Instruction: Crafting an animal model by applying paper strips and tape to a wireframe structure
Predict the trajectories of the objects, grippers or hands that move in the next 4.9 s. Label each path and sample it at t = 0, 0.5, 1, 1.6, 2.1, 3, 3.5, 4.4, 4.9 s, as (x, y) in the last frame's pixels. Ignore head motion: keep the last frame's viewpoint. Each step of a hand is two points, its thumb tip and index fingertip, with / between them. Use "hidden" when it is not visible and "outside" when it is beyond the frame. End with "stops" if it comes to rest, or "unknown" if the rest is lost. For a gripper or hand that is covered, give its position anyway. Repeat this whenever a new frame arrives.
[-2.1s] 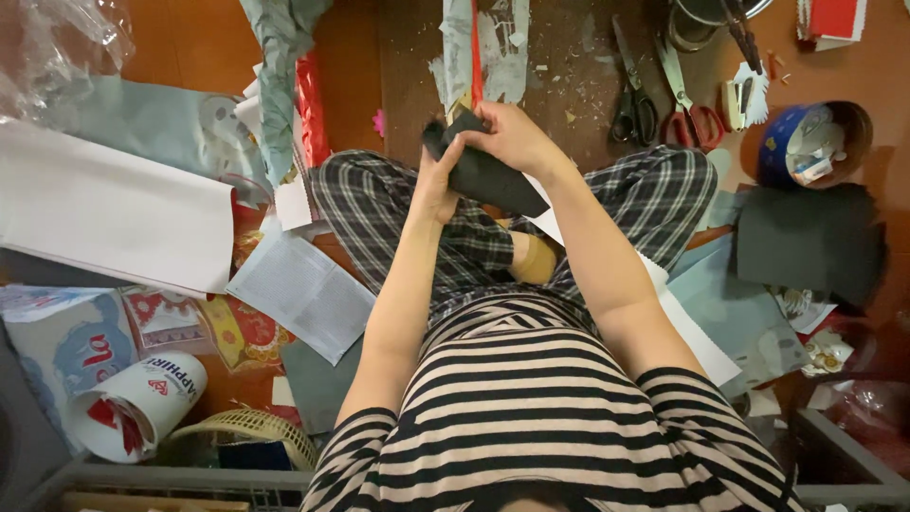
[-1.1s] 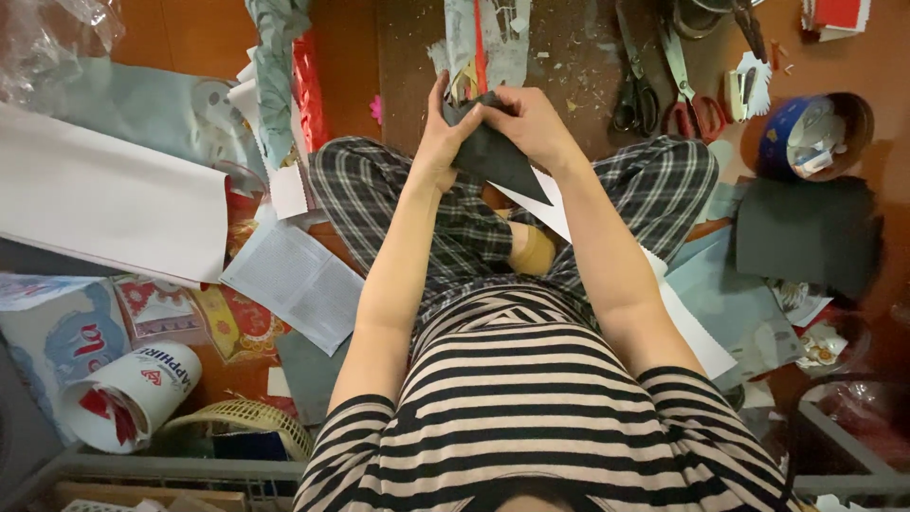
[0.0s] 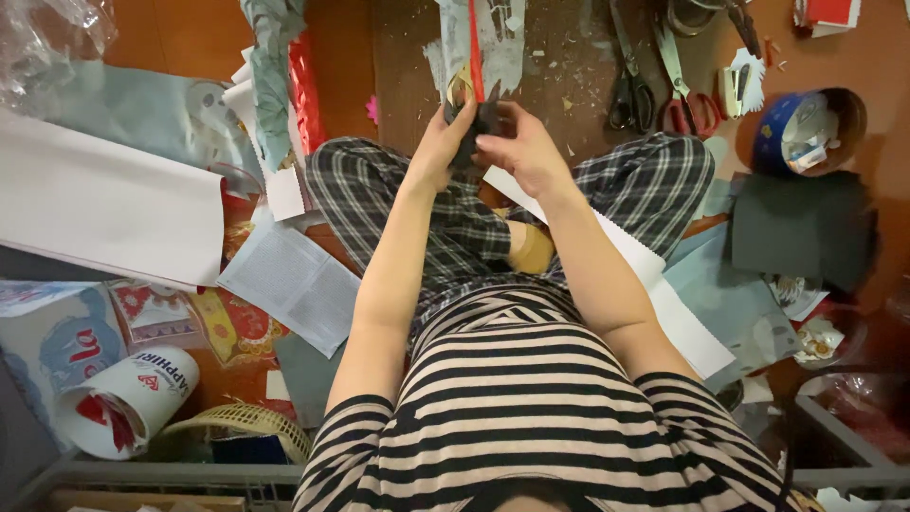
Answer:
paper-covered woven horse frame: (455, 26) (459, 25) (452, 16) outside outside outside outside outside outside
black paper sheet: (469, 135) (468, 137) (463, 131) (470, 142) (470, 158) (470, 148) (475, 155) (484, 169) (477, 165)
red paper strip with white back: (647, 270) (647, 270) (647, 270) (658, 248) outside (690, 62) (527, 149) (539, 128) (544, 129)
left hand: (470, 96)/(467, 105) (475, 99)/(483, 99) (479, 110)/(481, 101) (492, 123)/(471, 117) (492, 140)/(477, 133) (479, 103)/(450, 99) (449, 110)/(469, 114) (444, 133)/(448, 143) (455, 139)/(457, 123)
right hand: (471, 137)/(483, 111) (475, 119)/(474, 102) (478, 128)/(478, 95) (536, 151)/(558, 107) outside (571, 73)/(567, 35) (469, 156)/(458, 120) (509, 141)/(519, 134) (500, 136)/(511, 126)

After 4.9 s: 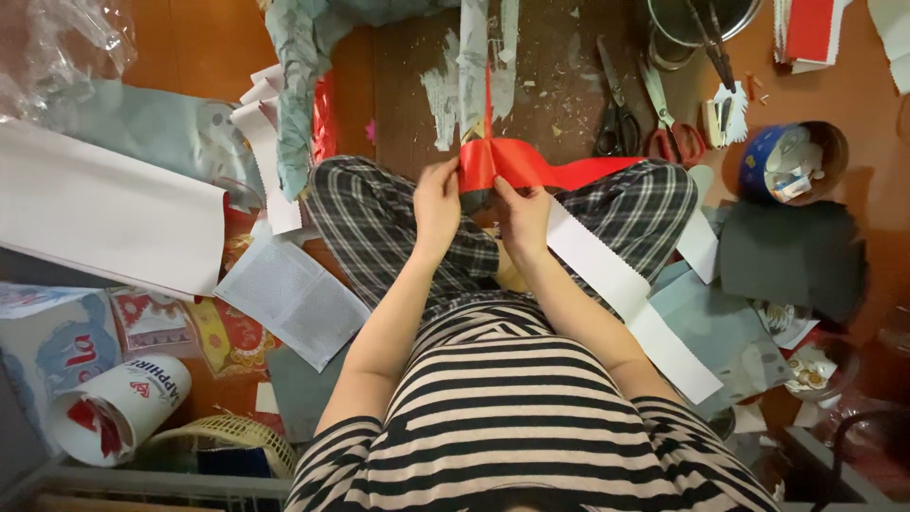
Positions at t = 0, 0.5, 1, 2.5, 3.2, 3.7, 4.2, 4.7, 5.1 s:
paper-covered woven horse frame: (377, 9) outside outside outside outside outside outside outside outside
black paper sheet: (476, 201) hidden hidden (484, 177) hidden hidden (477, 194) (479, 183) (481, 175)
red paper strip with white back: (533, 168) (547, 142) (593, 118) (384, 37) (519, 81) (544, 115) (451, 132) (504, 28) (530, 74)
left hand: (457, 176)/(459, 162) (499, 155)/(471, 135) (495, 116)/(488, 92) (455, 51)/(438, 59) (501, 114)/(474, 102) (490, 146)/(458, 110) (455, 111)/(395, 72) (536, 87)/(513, 12) (505, 93)/(468, 62)
right hand: (497, 175)/(508, 166) (516, 146)/(507, 152) (476, 81)/(469, 90) (466, 127)/(494, 63) (591, 78)/(590, 68) (465, 103)/(468, 112) (475, 84)/(466, 97) (502, 81)/(514, 75) (589, 64)/(585, 67)

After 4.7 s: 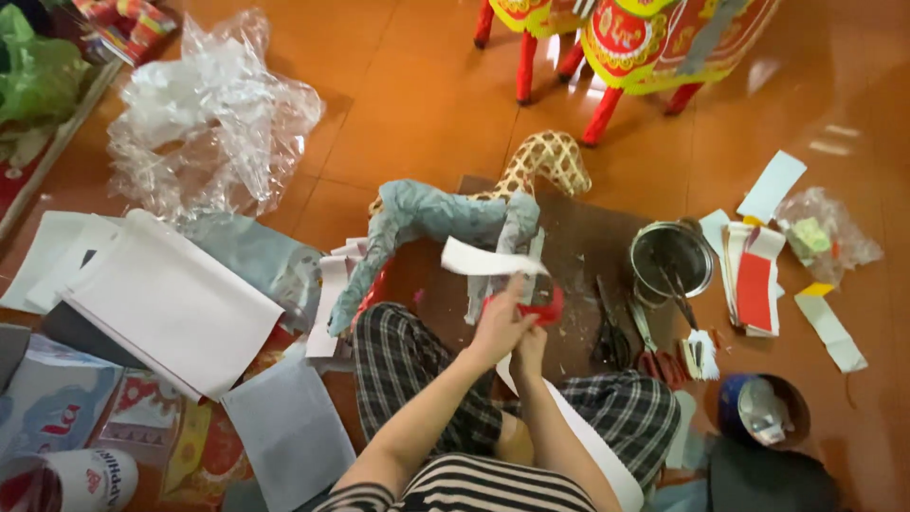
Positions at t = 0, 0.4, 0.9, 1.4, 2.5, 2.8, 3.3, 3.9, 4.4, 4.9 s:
paper-covered woven horse frame: (452, 216) (448, 224) (441, 221) (443, 241) (449, 252) (449, 251) (447, 246) (444, 244) stops
black paper sheet: (479, 387) (481, 379) (480, 383) (476, 420) (464, 433) (464, 440) (465, 434) (461, 437) (466, 440) (458, 438)
red paper strip with white back: (519, 277) (532, 305) (541, 340) (482, 364) (480, 378) (483, 371) (485, 362) (481, 366) (484, 360) (482, 358)
left hand: (534, 321)/(523, 273) (510, 322)/(486, 296) (502, 330)/(484, 300) (479, 320)/(447, 280) (504, 362)/(482, 316) (492, 311)/(463, 272) (504, 306)/(480, 286) (508, 328)/(481, 288) (487, 297)/(476, 260) (488, 292)/(491, 274)
right hand: (509, 313)/(518, 312) (573, 318)/(570, 320) (484, 297)/(483, 306) (489, 313)/(488, 318) (481, 312)/(482, 322) (489, 308)/(487, 307) (515, 310)/(511, 323) (489, 286)/(488, 298) (568, 299)/(574, 295) (646, 358)/(655, 338)

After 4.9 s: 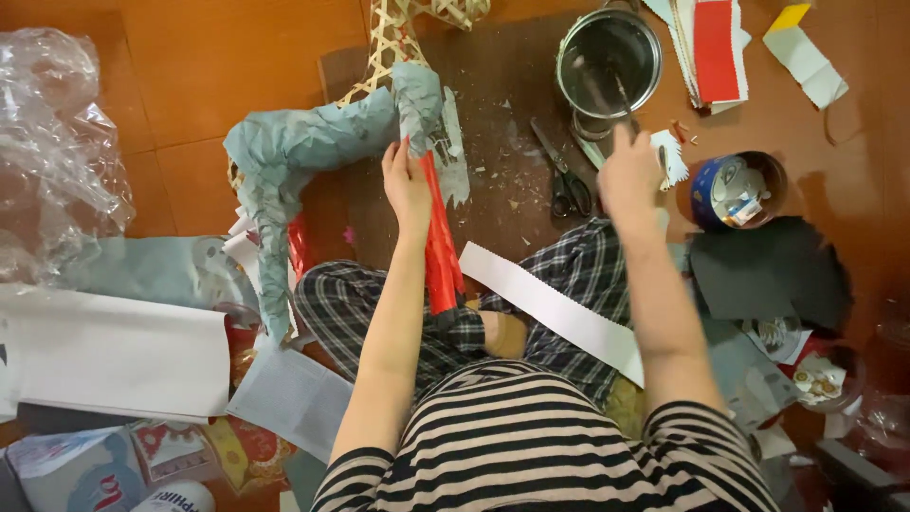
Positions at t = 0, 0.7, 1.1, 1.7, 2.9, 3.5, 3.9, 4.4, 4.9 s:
paper-covered woven horse frame: (330, 135) (340, 135) (341, 134) (329, 126) (331, 101) (355, 59) (377, 79) (385, 125) (385, 125)
black paper sheet: (445, 319) (452, 313) (455, 312) (448, 306) (454, 279) (531, 152) (573, 140) (584, 133) (584, 133)
red paper strip with white back: (438, 235) (436, 230) (438, 229) (429, 221) (433, 190) (482, 82) (518, 88) (543, 108) (543, 108)
black paper sheet: (765, 273) (765, 273) (765, 273) (765, 273) (765, 273) (765, 273) (765, 273) (800, 279) (515, 269)
thin dark glue brush: (626, 107) (463, 174) (425, 192) (612, 97) (622, 116) stops
left hand: (413, 161)/(408, 137) (393, 156)/(394, 137) (362, 159)/(395, 139) (370, 143)/(406, 124) (261, 262)/(258, 263) (343, 224)/(336, 209) (398, 250)/(392, 228) (451, 304)/(452, 293) (471, 266)/(466, 270)
right hand: (610, 156)/(615, 129) (498, 199)/(492, 185) (473, 221)/(461, 205) (619, 122)/(626, 110) (451, 220)/(435, 215) (536, 137)/(535, 124) (646, 205)/(648, 196) (729, 290)/(725, 289) (479, 300)/(490, 293)

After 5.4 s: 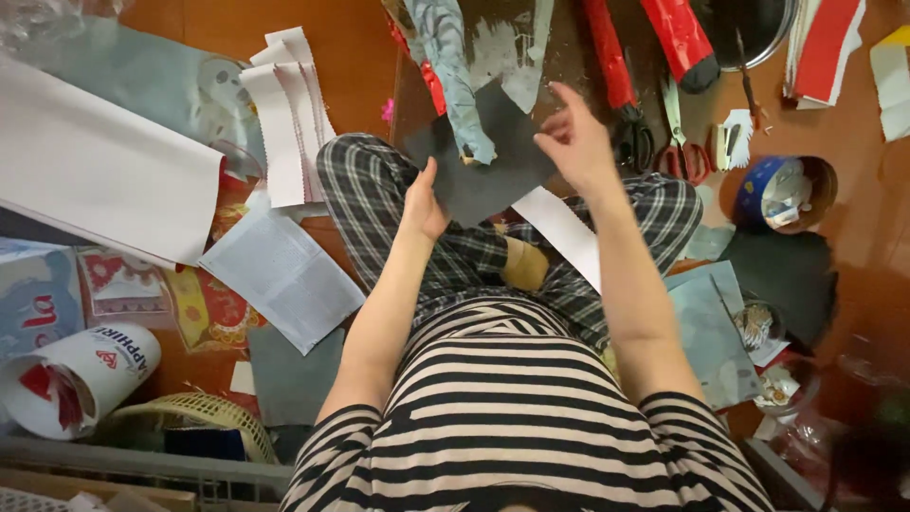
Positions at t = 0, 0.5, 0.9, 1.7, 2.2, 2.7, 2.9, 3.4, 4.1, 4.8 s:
paper-covered woven horse frame: (434, 21) (434, 21) outside outside (432, 3) outside outside outside outside outside
red paper strip with white back: (569, 235) (569, 235) (569, 235) (569, 235) (569, 235) (569, 235) (569, 235) (569, 235) (569, 235) (622, 264)
black paper sheet: (481, 156) (475, 144) (467, 138) (476, 128) (495, 132) (507, 131) (493, 125) (480, 115) (471, 122) (466, 123)
left hand: (431, 158)/(437, 153) (435, 141)/(462, 146) (417, 153)/(486, 157) (467, 109)/(468, 97) (475, 104)/(459, 88) (485, 102)/(467, 87) (486, 102)/(469, 88) (484, 102)/(469, 86) (467, 98)/(478, 95) (468, 78)/(471, 91)
right hand: (523, 153)/(541, 91) (504, 223)/(478, 162) (485, 139)/(490, 131) (480, 112)/(484, 102) (521, 157)/(533, 128) (506, 163)/(521, 154) (486, 123)/(505, 133) (484, 129)/(495, 80) (474, 102)/(483, 99) (530, 193)/(546, 175)

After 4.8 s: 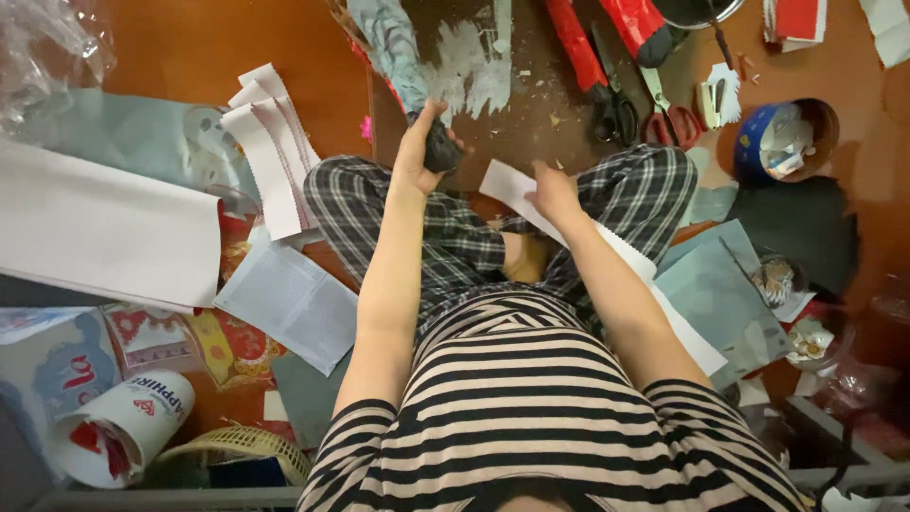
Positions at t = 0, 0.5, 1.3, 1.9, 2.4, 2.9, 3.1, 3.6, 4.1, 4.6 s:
paper-covered woven horse frame: (381, 21) outside outside outside outside outside outside outside outside outside
black paper sheet: (654, 47) (666, 50) (648, 86) (656, 86) (660, 86) (657, 77) (664, 70) (666, 66) (675, 46) (683, 47)
red paper strip with white back: (630, 17) outside outside outside outside outside outside outside outside outside
red paper strip with white back: (619, 256) (679, 286) (738, 76) (798, 63) (782, 100) (780, 112) (772, 58) (715, 64) (781, 103) (613, 135)
black paper sheet: (438, 145) (432, 155) (407, 160) (415, 157) (419, 155) (420, 151) (424, 141) (429, 141) (442, 140) hidden
left hand: (434, 101)/(441, 112) (399, 106)/(438, 116) (372, 115)/(412, 117) (381, 113)/(420, 116) (383, 109)/(422, 108) (385, 99)/(424, 100) (391, 94)/(427, 99) (398, 93)/(433, 98) (400, 90)/(442, 95) (385, 98)/(422, 99)
right hand: (523, 197)/(536, 176) (548, 155)/(549, 144) outside (744, 24)/(763, 21) (711, 76)/(723, 51) (708, 92)/(721, 84) (742, 23)/(750, 10) outside outside (440, 149)/(416, 137)

